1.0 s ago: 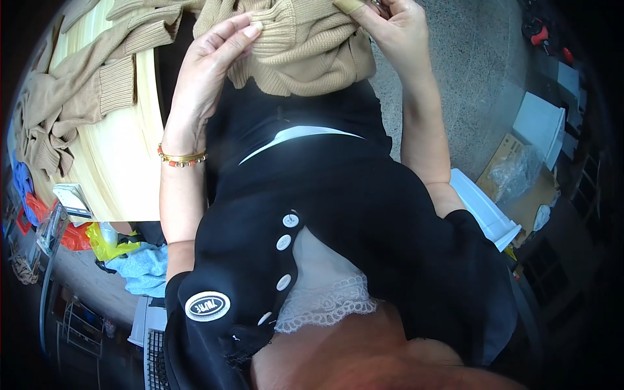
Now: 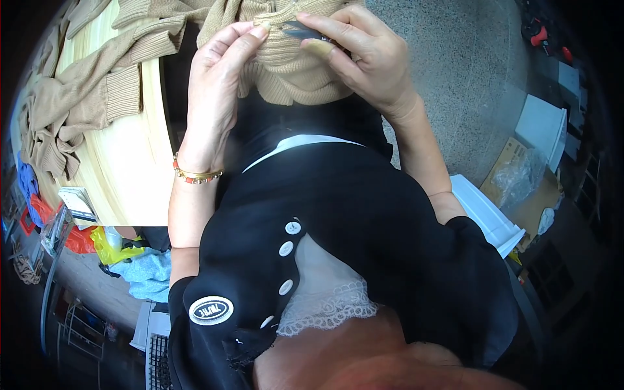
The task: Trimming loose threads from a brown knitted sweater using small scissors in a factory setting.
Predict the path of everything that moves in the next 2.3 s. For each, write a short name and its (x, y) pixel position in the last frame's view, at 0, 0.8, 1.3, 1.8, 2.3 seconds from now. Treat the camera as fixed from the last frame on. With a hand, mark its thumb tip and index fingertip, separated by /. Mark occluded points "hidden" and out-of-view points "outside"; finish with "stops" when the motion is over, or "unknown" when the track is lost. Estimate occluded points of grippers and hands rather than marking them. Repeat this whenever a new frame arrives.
brown knitted sweater with buttons: (288, 57) (286, 59) (284, 42) (255, 28) (263, 41)
small dark thread scissors: (310, 34) (302, 32) (366, 25) (349, 95) hidden
left hand: (258, 30)/(270, 25) (261, 32)/(269, 26) (180, 31)/(170, 15) (112, 29)/(120, 14) (155, 0)/outside
right hand: (309, 41)/(307, 17) (308, 36)/(302, 17) (340, 37)/(344, 18) (336, 100)/(330, 82) outside

